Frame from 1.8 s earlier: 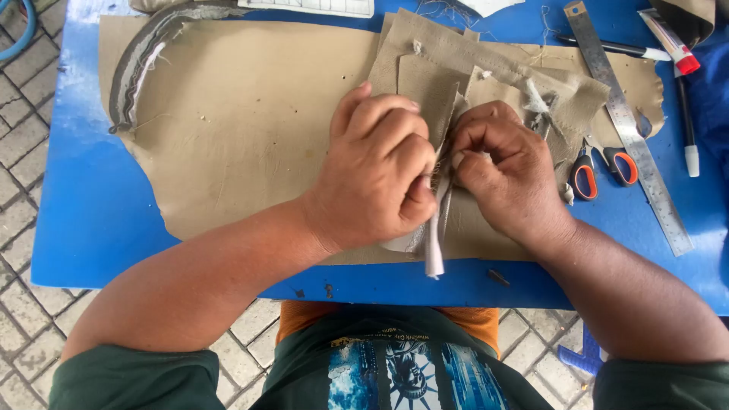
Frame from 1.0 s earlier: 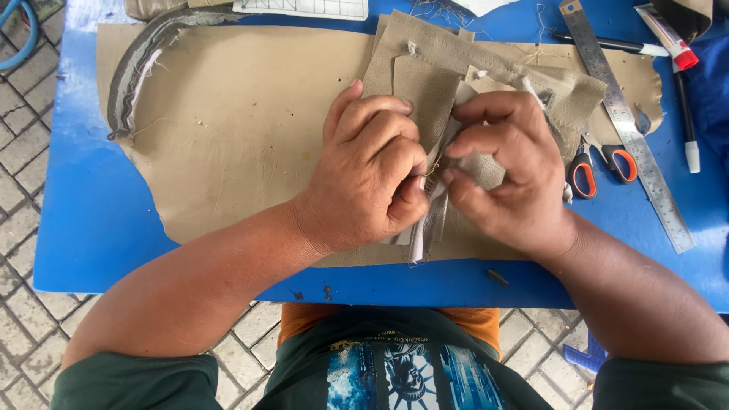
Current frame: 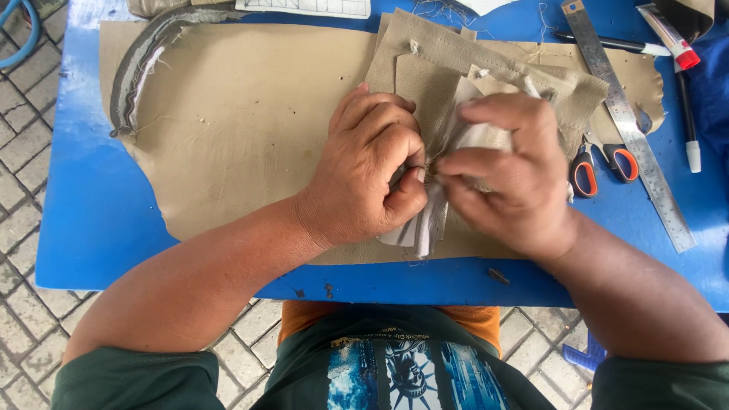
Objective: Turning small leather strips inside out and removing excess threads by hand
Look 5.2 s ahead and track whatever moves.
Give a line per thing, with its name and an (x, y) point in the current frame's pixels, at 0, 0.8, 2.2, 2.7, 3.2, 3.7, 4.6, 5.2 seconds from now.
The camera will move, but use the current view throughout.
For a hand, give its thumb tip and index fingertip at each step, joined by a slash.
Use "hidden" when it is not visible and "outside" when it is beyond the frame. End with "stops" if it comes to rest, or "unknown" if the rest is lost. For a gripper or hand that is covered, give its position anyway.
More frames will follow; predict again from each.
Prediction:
small taupe leather piece with white piping: (433, 165) (419, 154) (434, 136) (433, 133) (446, 128) (444, 137) (436, 123) (441, 123)
left hand: (408, 172)/(411, 165) (398, 130)/(388, 147) (416, 148)/(411, 158) (408, 151)/(395, 168) (428, 160)/(405, 166) (424, 147)/(392, 175) (415, 177)/(437, 131) (404, 166)/(435, 130)
right hand: (446, 158)/(450, 162) (460, 175)/(450, 182) (497, 186)/(488, 155) (451, 158)/(452, 146) (447, 155)/(453, 145) (450, 154)/(469, 112) (431, 173)/(441, 178) (481, 117)/(500, 96)

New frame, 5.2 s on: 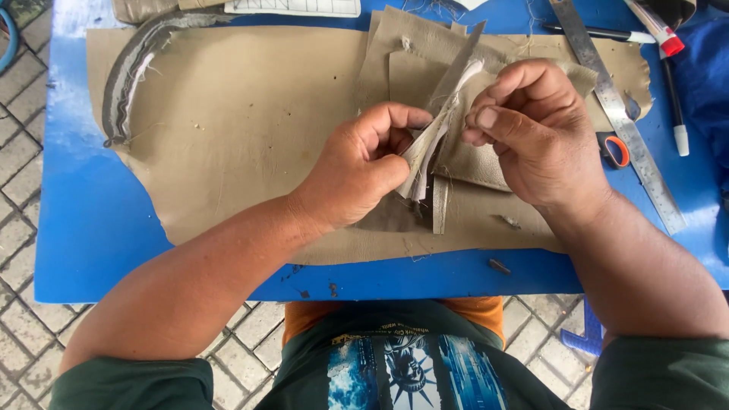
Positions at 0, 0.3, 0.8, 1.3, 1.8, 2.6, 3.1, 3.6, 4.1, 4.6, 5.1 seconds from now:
small taupe leather piece with white piping: (440, 123) (444, 158) (452, 165) (442, 104) (435, 115) (431, 123) (434, 130) (451, 126) (459, 98) (429, 118) (430, 125)
left hand: (405, 166)/(434, 130) (397, 181)/(444, 156) (417, 142)/(421, 123) (420, 149)/(420, 122) (404, 131)/(407, 142) (403, 126)/(417, 144) (418, 158)/(382, 177) (403, 192)/(431, 180) (387, 94)/(393, 51) (422, 152)/(417, 160) (415, 155)/(415, 169)
right hand: (479, 116)/(497, 94) (512, 115)/(518, 44) (482, 118)/(475, 104) (506, 95)/(508, 46) (465, 125)/(504, 46) (448, 140)/(454, 117) (455, 132)/(460, 107) (460, 113)/(467, 90) (482, 87)/(503, 57) (447, 135)/(465, 89) (449, 123)/(464, 94)

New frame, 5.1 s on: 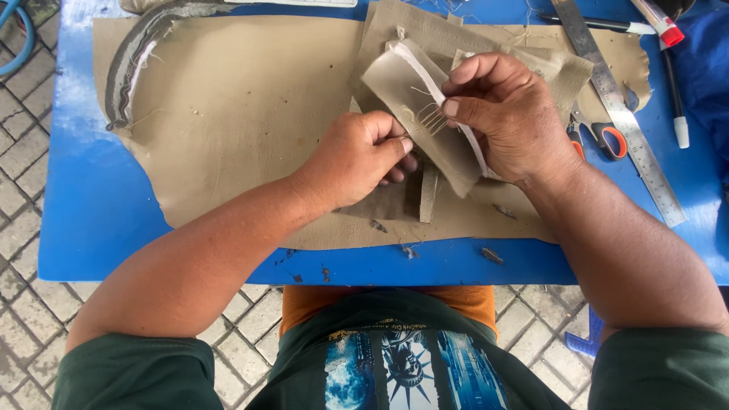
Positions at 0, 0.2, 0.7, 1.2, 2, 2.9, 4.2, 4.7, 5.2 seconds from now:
small taupe leather piece with white piping: (424, 112) (422, 110) (414, 91) (431, 161) (421, 176) (422, 170) (429, 179) (423, 179) (423, 173)
left hand: (409, 142)/(408, 156) (405, 140)/(402, 158) (391, 103)/(403, 104) (410, 135)/(413, 88) (426, 160)/(395, 159) (419, 149)/(406, 153) (422, 162)/(406, 163) (421, 160)/(379, 163) (416, 158)/(382, 165)
right hand: (443, 110)/(457, 80) (439, 109)/(454, 84) (437, 134)/(432, 128) (463, 116)/(463, 100) (456, 124)/(453, 131) (475, 95)/(482, 105) (487, 113)/(477, 121) (462, 119)/(465, 132) (480, 132)/(479, 125)

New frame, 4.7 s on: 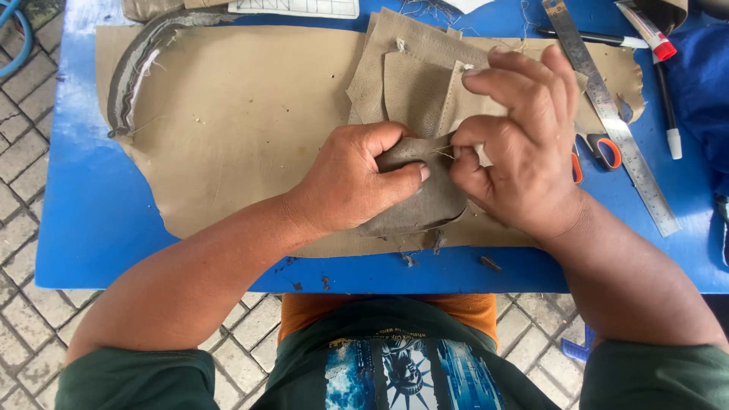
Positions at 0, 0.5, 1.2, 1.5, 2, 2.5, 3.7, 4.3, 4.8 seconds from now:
small taupe leather piece with white piping: (424, 188) (424, 182) (433, 195) (438, 174) (429, 162) (426, 171) (435, 68) (411, 112) (411, 116)
left hand: (421, 169)/(381, 171) (417, 167)/(383, 174) (428, 178)/(383, 180) (422, 165)/(417, 152) (414, 159)/(409, 154) (421, 165)/(411, 169) (371, 72)/(351, 88) (409, 141)/(411, 167) (395, 145)/(370, 170)
right hand: (463, 130)/(466, 142) (481, 143)/(480, 137) (480, 141)/(480, 138) (466, 122)/(465, 117) (453, 153)/(447, 147) (465, 138)/(461, 150) (471, 96)/(478, 108) (447, 125)/(445, 113) (440, 129)/(442, 119)

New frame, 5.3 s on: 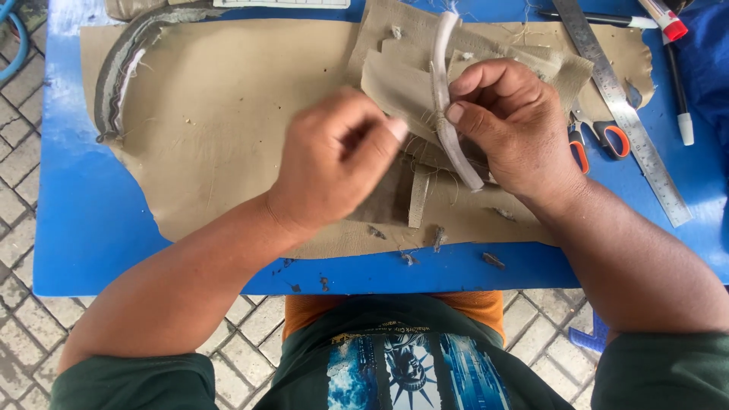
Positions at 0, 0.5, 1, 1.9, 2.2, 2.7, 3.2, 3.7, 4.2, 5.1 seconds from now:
small taupe leather piece with white piping: (427, 108) (424, 113) (418, 129) (421, 137) (424, 139) (418, 134) (417, 135) (424, 142) (422, 139) (417, 133)
left hand: (399, 125)/(383, 144) (407, 146)/(393, 162) (397, 148)/(379, 161) (406, 154)/(387, 168) (405, 154)/(392, 168) (410, 163)/(405, 164) (408, 163)/(407, 162) (408, 157)/(397, 161) (403, 153)/(386, 164) (396, 141)/(382, 155)
right hand: (447, 109)/(458, 92) (443, 123)/(455, 99) (445, 130)/(434, 129) (442, 143)/(440, 144) (459, 135)/(456, 134) (440, 146)/(427, 141) (439, 152)/(430, 150) (466, 134)/(455, 135) (463, 135)/(457, 140) (437, 142)/(441, 137)

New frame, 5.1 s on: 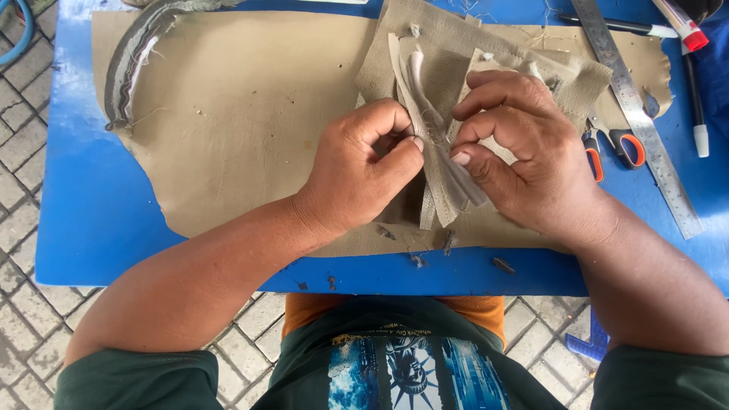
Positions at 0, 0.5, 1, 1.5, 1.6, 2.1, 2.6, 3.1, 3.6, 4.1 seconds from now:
small taupe leather piece with white piping: (435, 137) (439, 130) (431, 162) (443, 154) (443, 155) (435, 131) (424, 113) (425, 122) (438, 138) (441, 133)
left hand: (413, 144)/(399, 158) (418, 142)/(415, 92) (426, 137)/(429, 144) (425, 137)/(401, 164) (420, 135)/(394, 161) (423, 141)/(448, 125) (430, 143)/(419, 165) (434, 163)/(417, 185) (442, 157)/(431, 170) (418, 129)/(408, 153)
right hand: (456, 147)/(460, 142) (490, 131)/(487, 117) (458, 149)/(479, 128) (509, 95)/(514, 100) (506, 77)/(514, 81) (439, 146)/(461, 124) (462, 135)/(455, 131) (473, 157)/(469, 159) (470, 145)/(468, 135) (631, 45)/(602, 48)

